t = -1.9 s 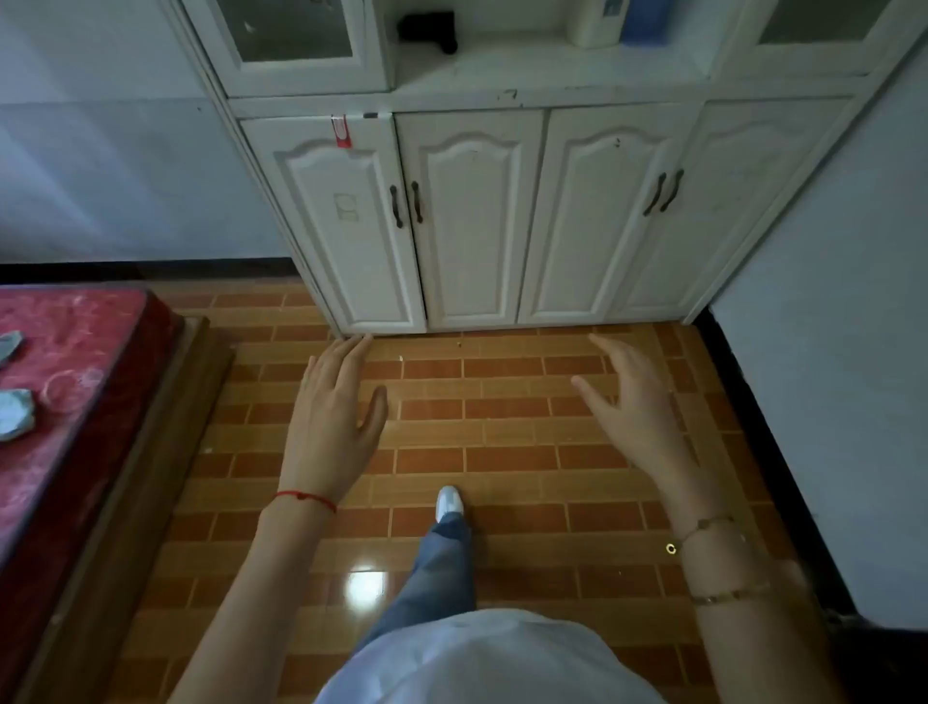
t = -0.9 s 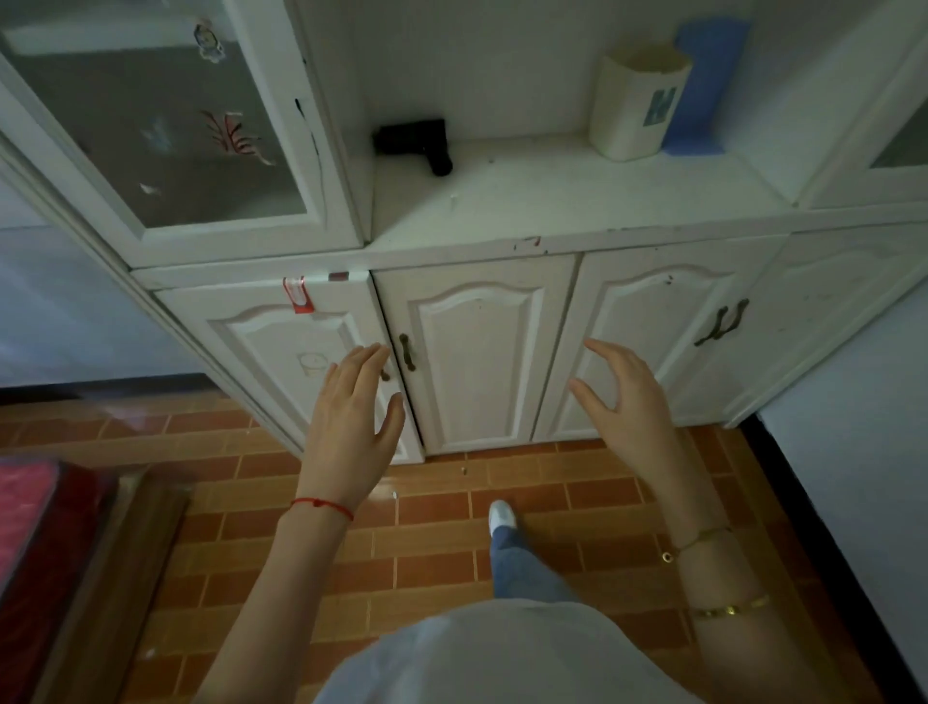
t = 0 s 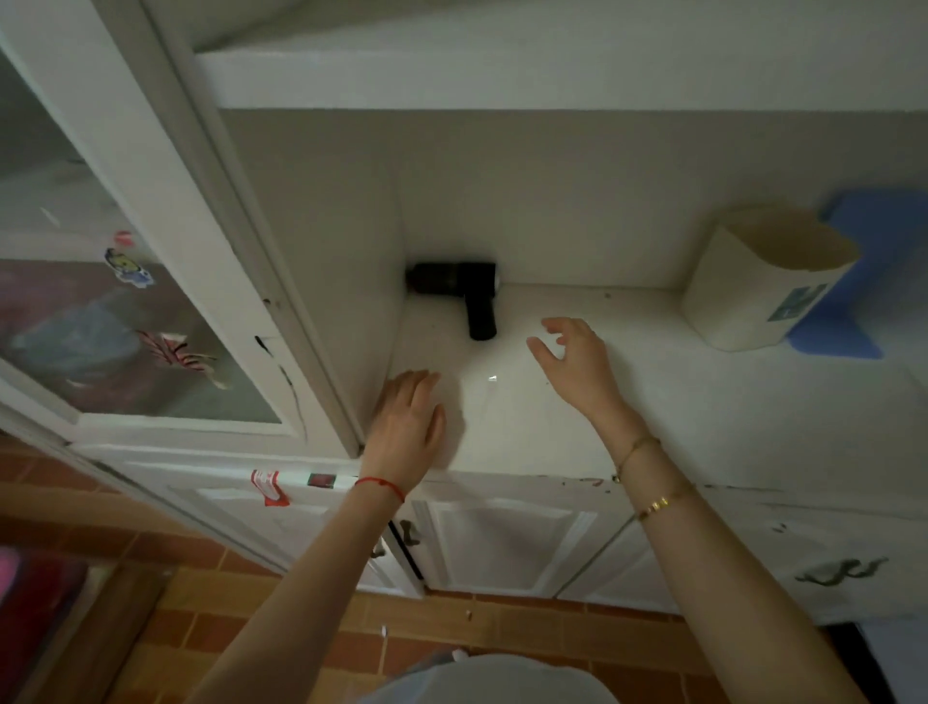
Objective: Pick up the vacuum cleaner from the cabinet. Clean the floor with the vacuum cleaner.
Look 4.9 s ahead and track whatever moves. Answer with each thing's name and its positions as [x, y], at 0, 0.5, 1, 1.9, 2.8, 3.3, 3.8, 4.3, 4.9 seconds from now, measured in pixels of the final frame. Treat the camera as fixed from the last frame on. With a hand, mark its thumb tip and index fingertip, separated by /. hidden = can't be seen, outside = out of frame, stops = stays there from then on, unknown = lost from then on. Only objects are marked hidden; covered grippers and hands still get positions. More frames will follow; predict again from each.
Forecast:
black handheld vacuum cleaner: [464, 286] [462, 284] [477, 274] [618, 420] [738, 559] outside outside outside outside
left hand: [436, 408]/[430, 384] [432, 416]/[430, 390] [432, 414]/[430, 391] [483, 433]/[497, 411] [588, 495]/[596, 478] [854, 681]/[850, 658] outside outside outside
right hand: [531, 341]/[542, 328] [463, 297]/[486, 314] [477, 293]/[484, 305] [592, 479]/[591, 455] [733, 581]/[695, 576] outside outside outside outside

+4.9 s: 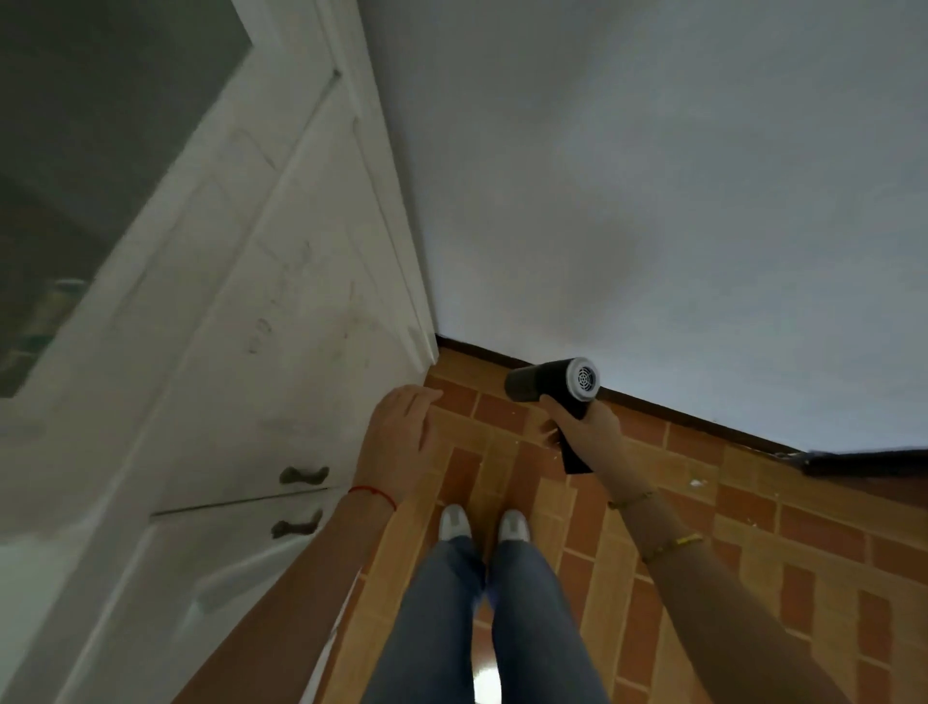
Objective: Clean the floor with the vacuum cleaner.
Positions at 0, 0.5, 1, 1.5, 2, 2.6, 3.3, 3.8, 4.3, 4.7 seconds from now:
black handheld vacuum cleaner: [560, 388] [511, 432] [489, 454] [495, 450] [518, 427] [535, 420] [523, 417] [506, 426] [492, 451] [471, 466]
left hand: [432, 414]/[435, 399] [452, 437]/[453, 428] [451, 446]/[455, 428] [451, 445]/[453, 428] [451, 445]/[453, 428] [451, 445]/[453, 428] [451, 445]/[454, 428] [451, 445]/[454, 428] [452, 445]/[453, 428] [433, 449]/[435, 436]
right hand: [542, 404]/[550, 407] [507, 441]/[512, 436] [485, 463]/[488, 453] [489, 460]/[495, 446] [508, 434]/[521, 422] [527, 425]/[530, 439] [515, 424]/[522, 430] [501, 433]/[510, 439] [488, 460]/[493, 455] [469, 474]/[470, 466]

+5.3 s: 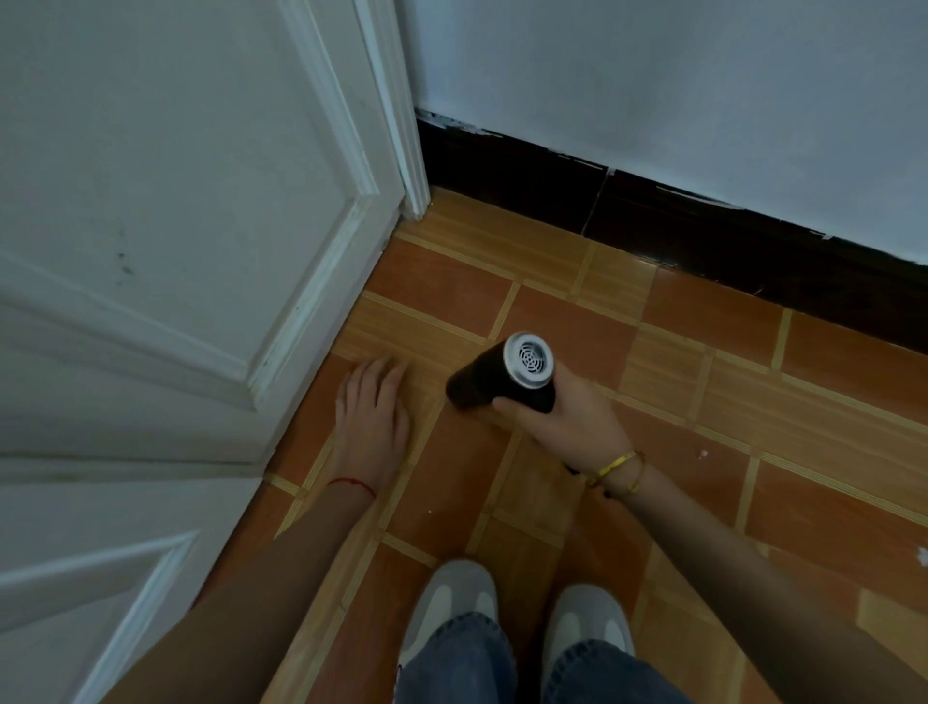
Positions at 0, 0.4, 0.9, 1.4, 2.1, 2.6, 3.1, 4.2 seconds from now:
black handheld vacuum cleaner: [509, 375] [540, 316] [498, 242] [505, 228] [518, 198] [503, 191] [637, 243] [684, 375]
left hand: [395, 402]/[398, 365] [422, 362]/[404, 330] [423, 359]/[401, 328] [424, 360]/[403, 328] [425, 358]/[402, 328] [425, 359]/[404, 329] [427, 361]/[405, 330] [522, 381]/[528, 345]
right hand: [494, 398]/[514, 351] [520, 335]/[548, 290] [476, 257]/[507, 230] [478, 237]/[514, 222] [492, 209]/[532, 187] [480, 203]/[519, 181] [609, 258]/[652, 235] [663, 394]/[688, 376]

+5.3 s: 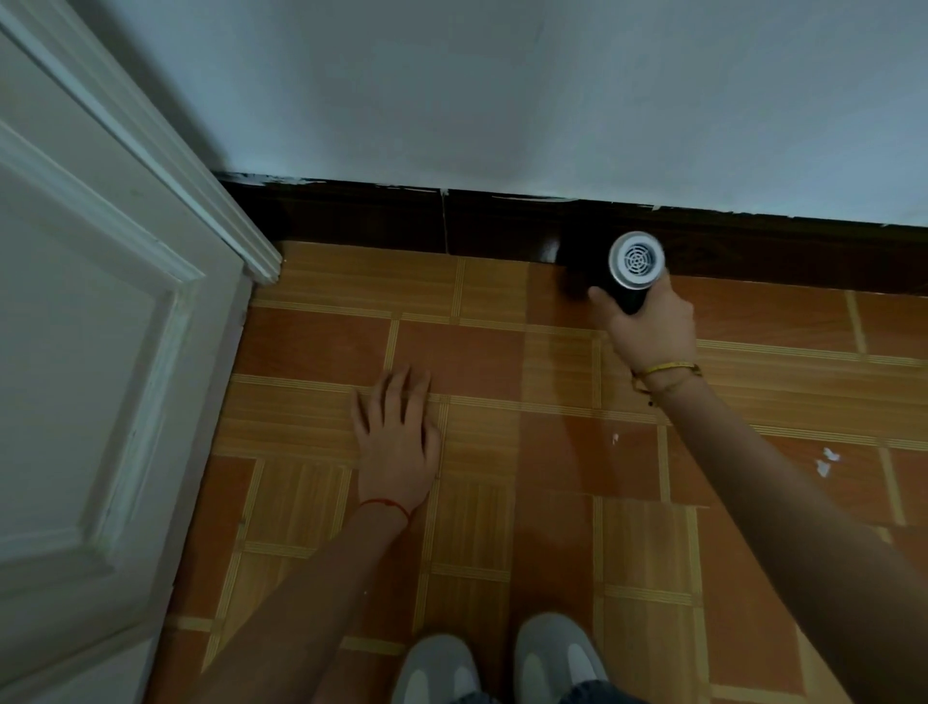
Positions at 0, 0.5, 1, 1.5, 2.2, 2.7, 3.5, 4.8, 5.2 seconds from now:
black handheld vacuum cleaner: [619, 271] [645, 269] [658, 274] [675, 286] [689, 356] [687, 399] [671, 290] [734, 277] [772, 290]
left hand: [427, 418]/[421, 377] [427, 418]/[423, 378] [427, 419]/[421, 378] [426, 419]/[421, 379] [427, 422]/[419, 382] [507, 413]/[505, 371] [510, 412]/[504, 372] [514, 415]/[504, 370] [568, 419]/[553, 381]
right hand: [590, 289]/[636, 263] [610, 278]/[656, 267] [628, 279]/[652, 286] [645, 296]/[663, 314] [671, 375]/[692, 359] [673, 418]/[693, 409] [646, 304]/[689, 284] [715, 292]/[738, 278] [754, 307]/[776, 285]

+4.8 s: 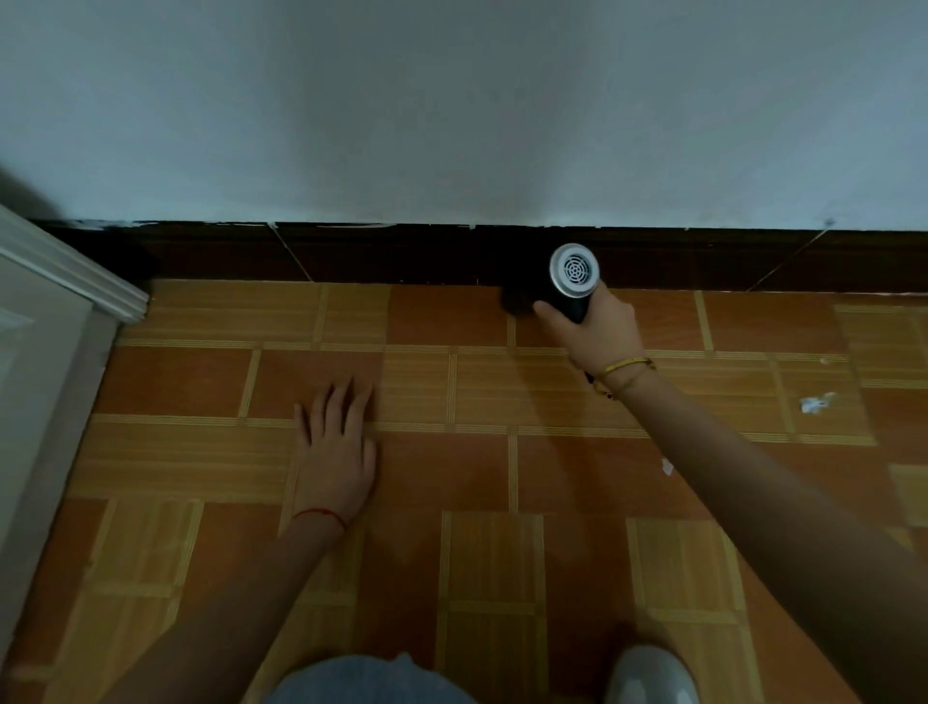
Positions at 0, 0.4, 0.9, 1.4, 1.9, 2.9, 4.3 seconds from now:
black handheld vacuum cleaner: [558, 284] [594, 294] [630, 314] [639, 310] [620, 312] [679, 326] [758, 438]
left hand: [366, 434]/[362, 390] [413, 434]/[408, 397] [493, 424]/[483, 387] [504, 419]/[491, 379] [505, 420]/[492, 379] [504, 421]/[492, 378] [569, 445]/[566, 404]
right hand: [536, 301]/[569, 285] [573, 312]/[604, 289] [614, 334]/[644, 302] [620, 328]/[649, 309] [604, 331]/[628, 314] [662, 346]/[684, 331] [748, 463]/[767, 447]

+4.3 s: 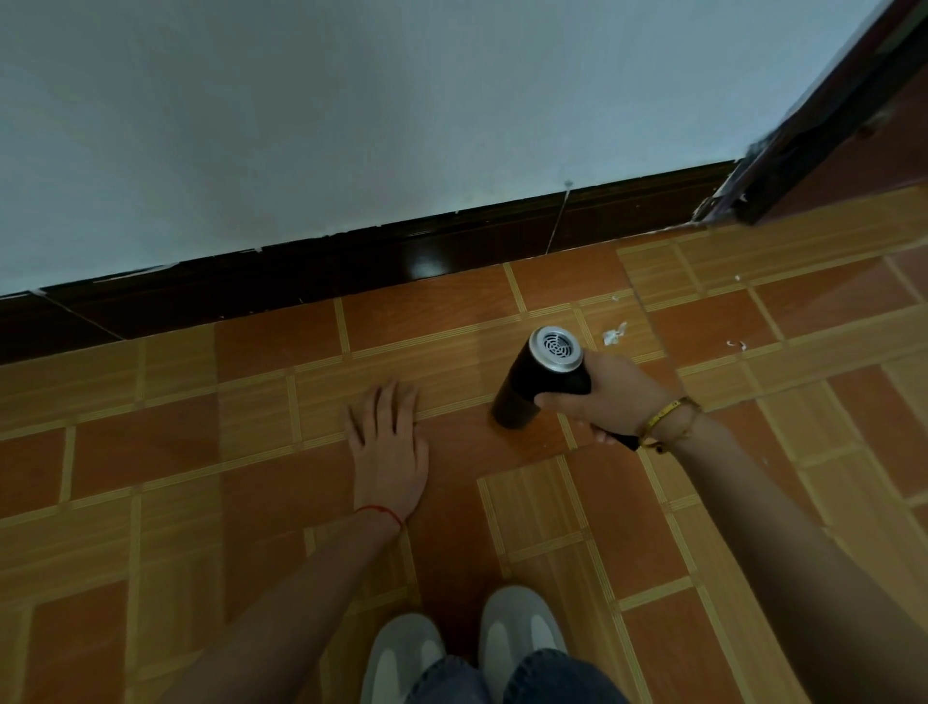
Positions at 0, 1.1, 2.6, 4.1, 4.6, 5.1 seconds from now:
black handheld vacuum cleaner: [542, 373] [516, 277] [541, 252] [616, 236] [656, 228] [668, 251]
left hand: [415, 427]/[409, 390] [418, 427]/[409, 390] [418, 426]/[409, 389] [522, 369]/[500, 339] stops
right hand: [537, 396]/[552, 379] [496, 293]/[534, 269] [528, 271]/[549, 242] [606, 252]/[626, 231] [644, 245]/[667, 224] [661, 269]/[666, 253]

